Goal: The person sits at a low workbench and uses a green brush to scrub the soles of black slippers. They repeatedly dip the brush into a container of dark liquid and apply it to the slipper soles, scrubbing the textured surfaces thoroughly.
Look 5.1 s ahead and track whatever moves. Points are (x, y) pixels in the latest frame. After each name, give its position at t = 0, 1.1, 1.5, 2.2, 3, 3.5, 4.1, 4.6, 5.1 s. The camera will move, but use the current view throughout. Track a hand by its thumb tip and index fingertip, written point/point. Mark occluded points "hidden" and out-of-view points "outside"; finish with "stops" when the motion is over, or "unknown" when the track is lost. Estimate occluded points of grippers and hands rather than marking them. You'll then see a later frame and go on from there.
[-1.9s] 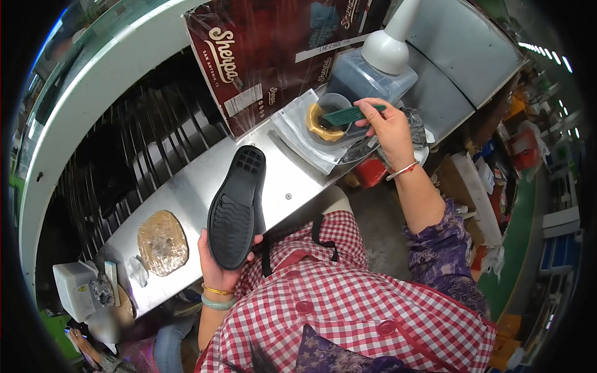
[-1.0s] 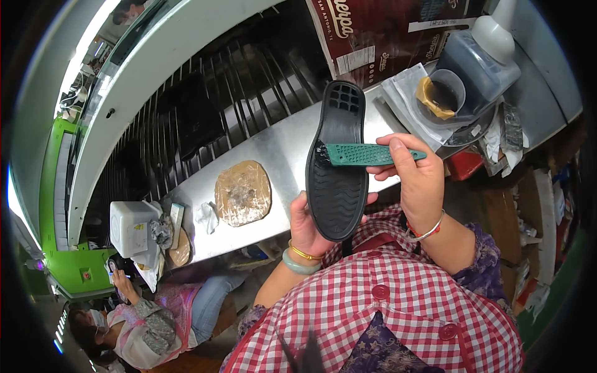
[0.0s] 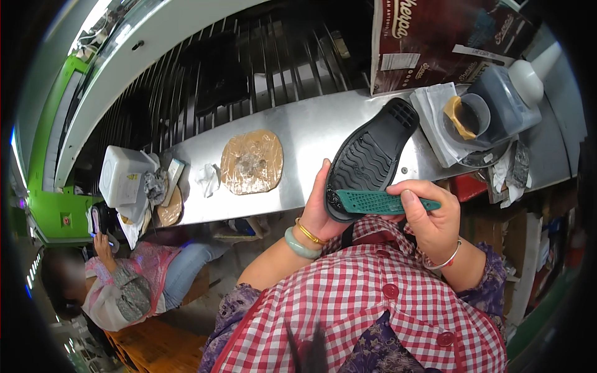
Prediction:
green brush: (382, 202) (335, 167) (347, 164) (365, 170) (329, 179) (431, 134) (399, 131) (375, 147) (373, 144)
black slipper sole: (370, 159) (353, 185) (351, 187) (343, 189) (335, 185) (324, 184) (284, 139) (314, 76) outside
left hand: (322, 161)/(366, 160) (314, 150)/(343, 172) (312, 145)/(341, 175) (309, 145)/(330, 171) (304, 145)/(330, 175) (270, 168)/(309, 178) (269, 208)/(253, 154) (254, 272)/(260, 98) unknown
right hand: (405, 196)/(392, 191) (341, 146)/(335, 157) (354, 146)/(346, 154) (372, 153)/(365, 161) (347, 198)/(338, 188) (506, 155)/(471, 126) (422, 151)/(413, 127) (382, 163)/(380, 148) (380, 169)/(381, 153)

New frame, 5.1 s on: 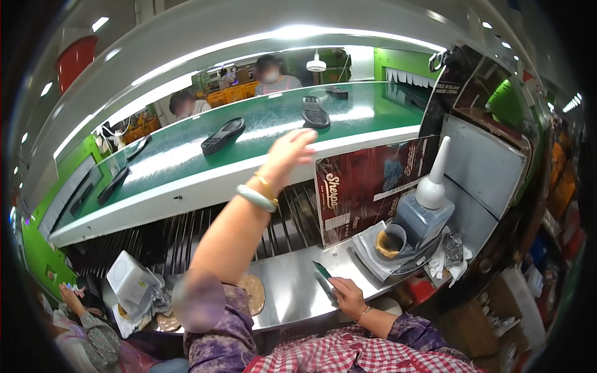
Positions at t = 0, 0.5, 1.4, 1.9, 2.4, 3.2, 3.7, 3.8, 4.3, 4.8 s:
green brush: (326, 275) (324, 278) (350, 263) (403, 235) (408, 224) (402, 241) (343, 265) (336, 266) (332, 268) (323, 279)
black slipper sole: (223, 135) (229, 132) (261, 233) (309, 293) (312, 270) (318, 279) (314, 280) (314, 280) (316, 277) (308, 272)
left hand: (312, 133)/(310, 131) (219, 142)/(201, 143) (240, 287)/(229, 259) (281, 302)/(296, 303) (292, 284)/(305, 274) (290, 284)/(309, 276) (277, 287)/(309, 280) (277, 287)/(308, 278) (277, 286)/(312, 277) (277, 281)/(304, 269)
right hand: (333, 290)/(331, 280) (332, 294)/(328, 284) (361, 277)/(360, 268) (407, 227)/(408, 228) (416, 215)/(415, 215) (412, 234)/(410, 235) (360, 254)/(354, 254) (350, 258)/(345, 257) (343, 260)/(340, 260) (332, 271)/(330, 273)

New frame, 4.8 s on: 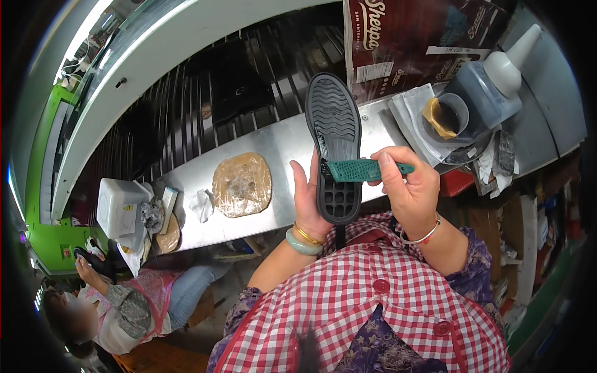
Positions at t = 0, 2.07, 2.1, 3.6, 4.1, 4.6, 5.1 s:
green brush: (366, 170) (346, 214) (347, 214) (470, 116) (466, 120) (396, 162) (367, 169)
black slipper sole: (335, 147) (356, 206) (356, 206) (311, 163) (324, 165) (330, 156) (333, 150)
left hand: (288, 163)/(327, 140) (317, 158)/(377, 180) (317, 158)/(378, 181) (258, 174)/(298, 161) (287, 189)/(318, 183) (296, 184)/(335, 169) (300, 193)/(341, 165)
right hand: (382, 158)/(376, 159) (350, 194)/(347, 199) (350, 194)/(347, 199) (485, 110)/(477, 108) (480, 115)/(472, 113) (435, 147)/(414, 145) (398, 166)/(381, 157)

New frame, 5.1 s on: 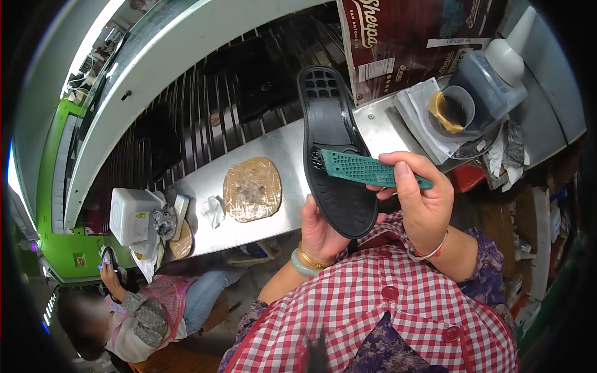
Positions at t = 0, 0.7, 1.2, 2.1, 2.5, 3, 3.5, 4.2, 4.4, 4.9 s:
green brush: (369, 170) (385, 151) (414, 114) (387, 170) (377, 188) (389, 171) (380, 196) (348, 212) (328, 209) (330, 188)
black slipper sole: (337, 152) (338, 154) (346, 162) (347, 155) (351, 154) (351, 155) (359, 153) (373, 183) (357, 199) (345, 197)
left hand: (306, 195)/(346, 166) (322, 214)/(361, 173) (332, 230)/(374, 190) (321, 192)/(364, 173) (311, 180)/(358, 168) (314, 176)/(360, 166) (314, 175)/(361, 167) (308, 176)/(358, 180) (307, 177)/(349, 188) (301, 166)/(331, 190)
right hand: (400, 165)/(383, 156) (418, 149)/(401, 141) (445, 100)/(425, 99) (405, 160)/(395, 158) (395, 180)/(387, 177) (411, 162)/(397, 159) (401, 189)/(390, 185) (364, 193)/(354, 195) (335, 190)/(330, 195) (332, 171)/(329, 179)

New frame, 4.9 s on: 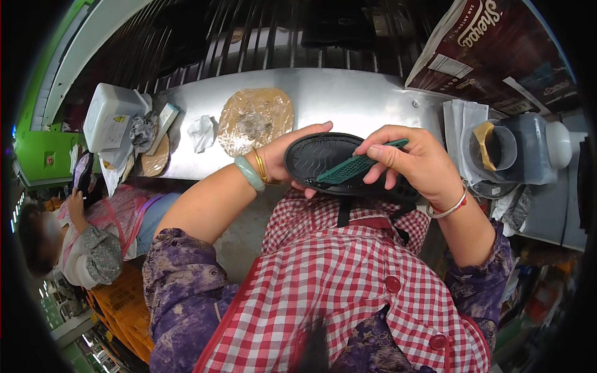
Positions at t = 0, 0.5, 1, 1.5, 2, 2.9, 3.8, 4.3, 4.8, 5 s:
green brush: (358, 164) (379, 159) (394, 158) (426, 171) (354, 172) (528, 172) (402, 125) (408, 123) (500, 169) (514, 173)
black slipper sole: (347, 167) (345, 164) (341, 162) (342, 160) (340, 156) outside hidden hidden hidden hidden
black slipper sole: hidden hidden hidden hidden hidden hidden hidden hidden (367, 167) (378, 162)
left hand: (325, 121)/(347, 160) (328, 112)/(341, 152) (324, 111)/(339, 148) (326, 111)/(337, 152) (322, 116)/(329, 155) unknown
right hand: (370, 148)/(360, 154) (387, 146)/(379, 148) (399, 144)/(392, 149) (441, 166)/(432, 162) (372, 198)/(368, 187) (514, 210)/(529, 187) (400, 162)/(404, 146) (409, 160)/(412, 143) (501, 208)/(508, 185) (532, 192)/(530, 179)

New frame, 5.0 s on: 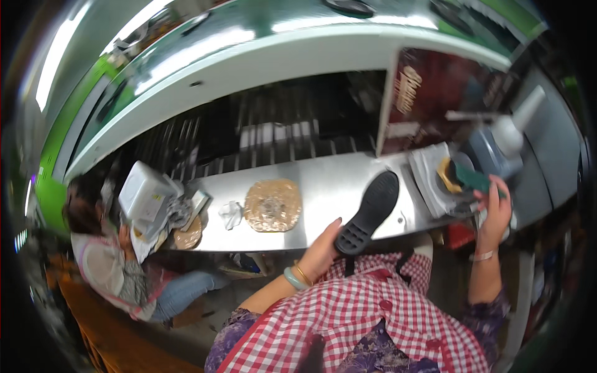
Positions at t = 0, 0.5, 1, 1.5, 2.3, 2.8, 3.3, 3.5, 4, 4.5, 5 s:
green brush: (474, 180) (471, 172) (475, 173) (467, 179) (410, 189) (401, 199) (393, 211) (390, 217) (390, 229) (385, 235) (368, 235)
black slipper sole: (368, 213) (385, 210) (398, 189) (387, 198) (383, 201) (380, 194) (374, 188) (373, 188) (374, 188) (370, 199) (366, 220)
left hand: (340, 223)/(347, 219) (357, 216)/(372, 207) (366, 205)/(372, 184) (348, 202)/(364, 191) (335, 204)/(369, 195) (337, 198)/(371, 186) (333, 191)/(367, 179) (333, 190)/(367, 178) (335, 187)/(368, 176) (332, 188)/(372, 180) (334, 189)/(383, 203)
right hand: (493, 185)/(489, 177) (479, 167)/(476, 168) (484, 167)/(481, 166) (481, 174)/(475, 173) (424, 182)/(419, 177) (415, 193)/(411, 192) (405, 204)/(402, 205) (403, 208)/(400, 209) (403, 222)/(399, 221) (398, 225)/(392, 225) (374, 222)/(368, 224)

